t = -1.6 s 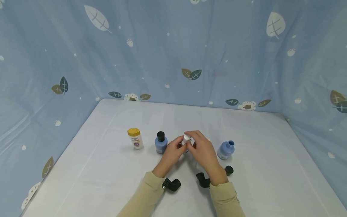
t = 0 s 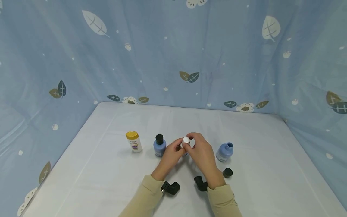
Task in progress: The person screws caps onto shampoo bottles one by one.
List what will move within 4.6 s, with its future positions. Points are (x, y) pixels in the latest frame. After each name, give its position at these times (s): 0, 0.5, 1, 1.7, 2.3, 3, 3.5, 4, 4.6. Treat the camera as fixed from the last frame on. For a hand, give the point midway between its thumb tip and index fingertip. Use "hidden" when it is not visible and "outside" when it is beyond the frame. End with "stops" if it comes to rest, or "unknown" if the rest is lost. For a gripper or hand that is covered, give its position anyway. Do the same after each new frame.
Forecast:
left hand: (187, 144) (187, 145) (187, 145) (188, 144) (189, 138) (190, 134) (193, 135) (202, 142) (203, 143)
right hand: (184, 141) (184, 142) (185, 142) (184, 141) (192, 135) (197, 132) (207, 139) (209, 143) (201, 162)

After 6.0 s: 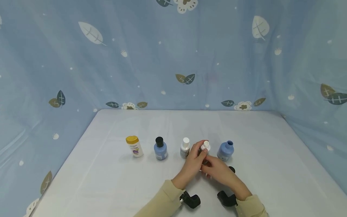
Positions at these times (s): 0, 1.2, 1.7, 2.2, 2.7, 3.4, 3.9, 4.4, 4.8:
white bottle cap: hidden (212, 136) (211, 137) (208, 141) stops
right hand: (199, 168) (210, 136) (208, 138) (205, 143) (204, 145) (205, 145) (204, 145) (206, 146) (207, 145)

